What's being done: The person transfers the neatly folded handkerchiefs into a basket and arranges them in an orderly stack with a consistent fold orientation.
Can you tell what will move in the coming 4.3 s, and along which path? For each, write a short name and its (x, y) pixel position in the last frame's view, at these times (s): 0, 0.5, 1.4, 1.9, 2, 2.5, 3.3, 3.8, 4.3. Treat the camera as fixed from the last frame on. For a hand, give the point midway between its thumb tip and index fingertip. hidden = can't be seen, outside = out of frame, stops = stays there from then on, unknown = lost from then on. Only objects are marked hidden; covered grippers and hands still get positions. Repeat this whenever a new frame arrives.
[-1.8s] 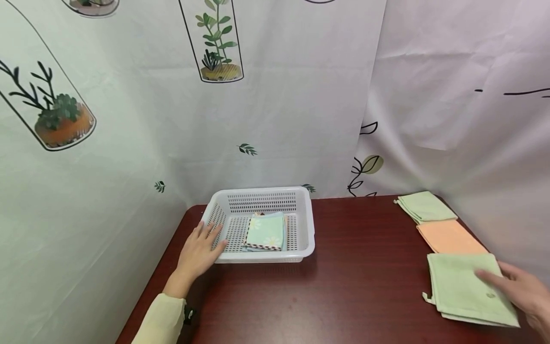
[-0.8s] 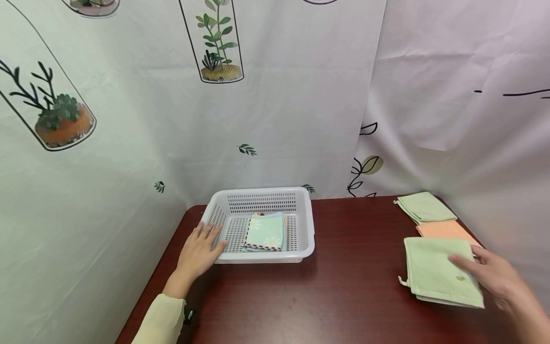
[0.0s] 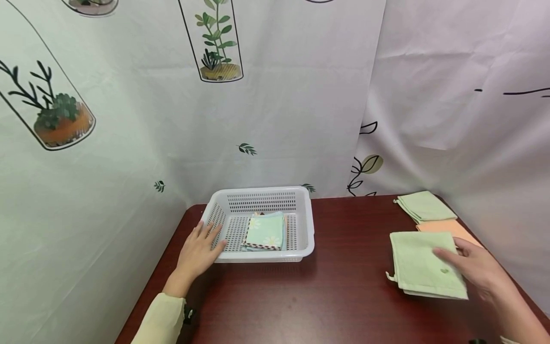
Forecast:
folded light green handkerchief: (427, 264) (417, 257) (401, 249) (392, 244) (389, 243) (379, 238) (368, 227) (362, 221) (351, 215)
right hand: (434, 251) (429, 240) (408, 234) (398, 230) (395, 229) (387, 224) (375, 211) (369, 204) (358, 199)

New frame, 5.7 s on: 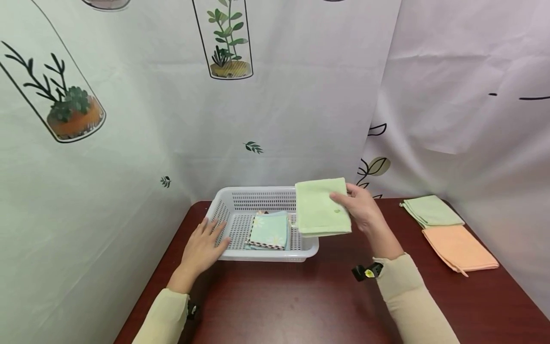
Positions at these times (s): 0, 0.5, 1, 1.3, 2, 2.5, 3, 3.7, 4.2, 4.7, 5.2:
folded light green handkerchief: (322, 206) (311, 206) (300, 206) (292, 206) (277, 209) (272, 212) (266, 212) (262, 220) (265, 226) stops
right hand: (329, 191) (317, 192) (306, 192) (298, 192) (282, 196) (277, 200) (270, 202) (265, 209) (274, 213) (285, 200) (293, 195)

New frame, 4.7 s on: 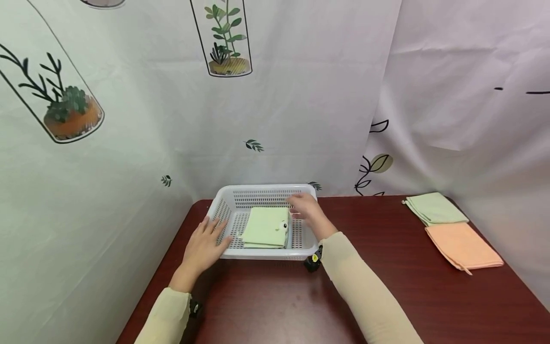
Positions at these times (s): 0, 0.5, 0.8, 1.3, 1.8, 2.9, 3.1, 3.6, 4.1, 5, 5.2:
right hand: (286, 199) (294, 194) (301, 195) (316, 194) (325, 193) (348, 199) (354, 200) (367, 202) (380, 204) (400, 209) (403, 211)

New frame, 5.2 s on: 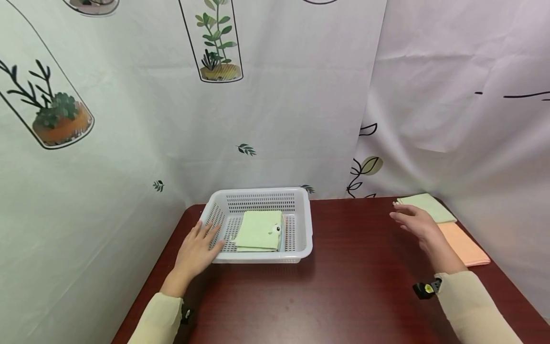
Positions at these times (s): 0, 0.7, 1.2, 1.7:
right hand: (393, 211) (408, 214) (424, 218) (435, 222)

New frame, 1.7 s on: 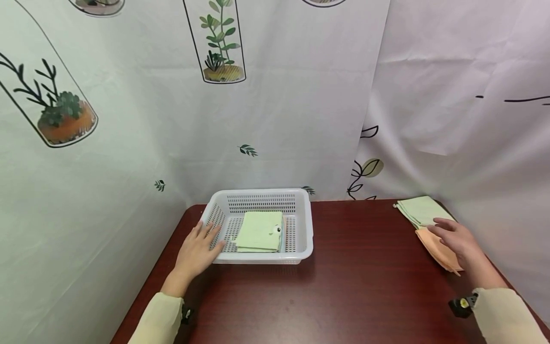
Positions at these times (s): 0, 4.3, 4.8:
folded orange handkerchief: (447, 250) hidden (441, 240)

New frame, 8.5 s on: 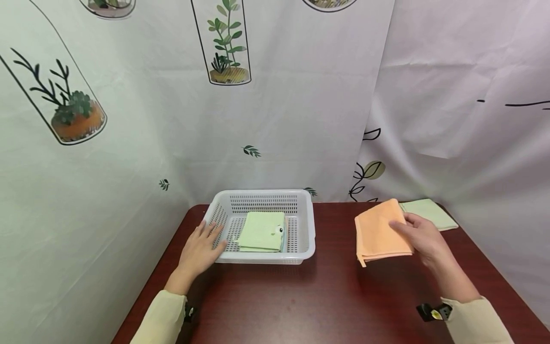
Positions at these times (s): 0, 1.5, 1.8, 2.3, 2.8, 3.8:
folded orange handkerchief: (382, 231) (359, 225) (354, 223) (345, 222) (339, 221) (319, 216)
right hand: (390, 219) (366, 212) (361, 211) (352, 210) (346, 209) (325, 206)

